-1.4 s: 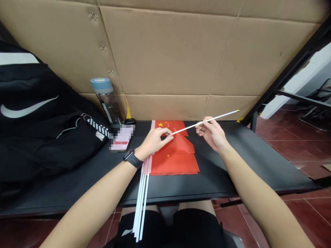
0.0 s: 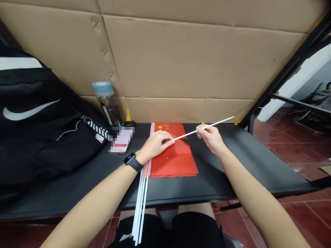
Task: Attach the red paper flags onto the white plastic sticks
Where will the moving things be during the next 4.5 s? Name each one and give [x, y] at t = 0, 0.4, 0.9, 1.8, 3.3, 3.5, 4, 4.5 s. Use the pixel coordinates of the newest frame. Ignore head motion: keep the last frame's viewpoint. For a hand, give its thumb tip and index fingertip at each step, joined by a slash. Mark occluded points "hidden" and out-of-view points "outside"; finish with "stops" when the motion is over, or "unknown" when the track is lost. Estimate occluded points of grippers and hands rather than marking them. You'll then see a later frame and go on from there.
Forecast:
white plastic stick with yellow tip: [202, 129] [197, 131] [185, 131] [156, 141] [151, 152] [159, 147] [151, 173] [151, 184]
red paper flag: [174, 147] [174, 147] [172, 146] [172, 146] [166, 146] [169, 147] [182, 143] [177, 159]
left hand: [175, 141]/[174, 143] [174, 141]/[173, 141] [172, 137]/[171, 139] [169, 135]/[168, 138] [165, 120]/[170, 125] [169, 125]/[175, 128] [162, 134]/[161, 122] [150, 146]/[148, 143]
right hand: [197, 129]/[197, 132] [194, 130]/[195, 135] [195, 126]/[195, 126] [196, 126]/[185, 126] [185, 154]/[175, 135] [182, 155]/[175, 142] [197, 132]/[195, 131] [186, 147]/[185, 143]

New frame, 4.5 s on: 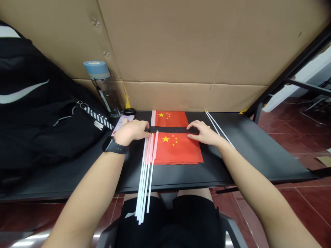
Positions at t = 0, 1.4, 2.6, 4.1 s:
white plastic stick with yellow tip: [152, 170] [148, 180] stops

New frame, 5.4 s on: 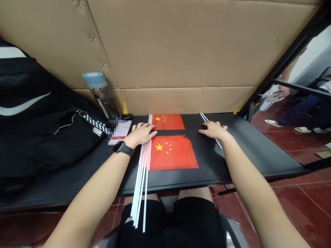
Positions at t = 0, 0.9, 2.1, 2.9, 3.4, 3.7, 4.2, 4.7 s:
white plastic stick with yellow tip: [211, 131] [206, 142] [194, 126] [185, 128] [190, 134] [194, 126] [216, 110] [208, 112]
red paper flag: [167, 122] [167, 122] [174, 123] [170, 123] [173, 128] [173, 130] [174, 132] [176, 135]
left hand: [157, 131]/[156, 127] [155, 131]/[154, 127] [164, 129]/[169, 117] [163, 123]/[165, 118] [170, 126]/[168, 128] [165, 120]/[163, 122] [165, 122]/[164, 122] [168, 125]/[168, 125]
right hand: [199, 130]/[201, 125] [201, 133]/[200, 130] [192, 124]/[190, 124] [184, 127]/[183, 131] [180, 132]/[179, 136] [189, 126]/[189, 127] [224, 104]/[219, 108] [217, 107]/[216, 110]

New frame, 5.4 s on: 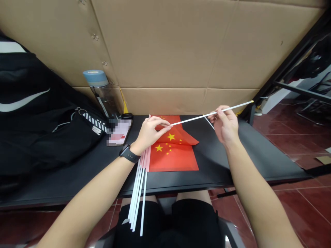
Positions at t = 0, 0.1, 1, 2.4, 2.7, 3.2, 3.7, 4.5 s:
white plastic stick with yellow tip: [212, 114] [211, 115] [211, 116] [206, 120] [207, 118] [200, 119] [205, 117] [201, 118]
red paper flag: [176, 138] [176, 138] [175, 142] [176, 142] [177, 140] [171, 135] [172, 130] [178, 130]
right hand: [217, 110]/[218, 111] [216, 111]/[218, 111] [215, 114]/[217, 115] [206, 120]/[208, 118] [209, 118]/[211, 116] [204, 120]/[206, 119] [209, 118]/[211, 116] [207, 118]/[209, 116]

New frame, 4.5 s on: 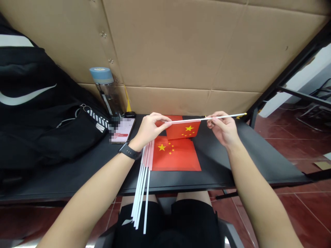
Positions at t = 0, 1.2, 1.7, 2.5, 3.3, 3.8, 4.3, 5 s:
white plastic stick with yellow tip: [206, 119] [206, 120] [201, 123] [179, 125] [166, 129] [168, 126] [160, 112] [160, 144]
red paper flag: [183, 130] [186, 131] [184, 134] [179, 133] [183, 136] [183, 133] [182, 117] [190, 127]
left hand: [171, 123]/[171, 123] [170, 126]/[169, 127] [171, 129]/[172, 130] [166, 126]/[168, 127] [174, 128]/[175, 130] [173, 125]/[174, 127] [160, 111]/[162, 111] [163, 129]/[167, 111]
right hand: [211, 119]/[213, 117] [209, 120]/[211, 119] [202, 124]/[204, 122] [219, 111]/[210, 113] [207, 122]/[189, 113] [193, 131]/[194, 110] [197, 125]/[195, 124] [206, 119]/[208, 115]

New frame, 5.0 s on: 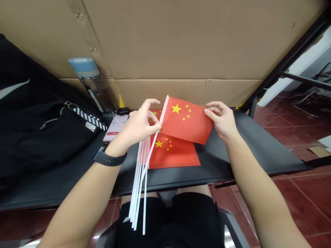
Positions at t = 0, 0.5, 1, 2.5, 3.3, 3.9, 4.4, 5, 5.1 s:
white plastic stick with yellow tip: [154, 142] [153, 183] [151, 188] [147, 174] stops
red paper flag: [187, 121] [180, 151] [179, 154] [173, 153] stops
left hand: [157, 125]/[160, 105] [154, 151]/[159, 128] [148, 142]/[145, 130] [147, 140]/[146, 131] [143, 138]/[141, 136] [141, 135]/[143, 132] [145, 136]/[146, 132] stops
right hand: [204, 111]/[206, 107] [187, 137]/[185, 135] [173, 147]/[168, 143] [159, 165]/[151, 156] stops

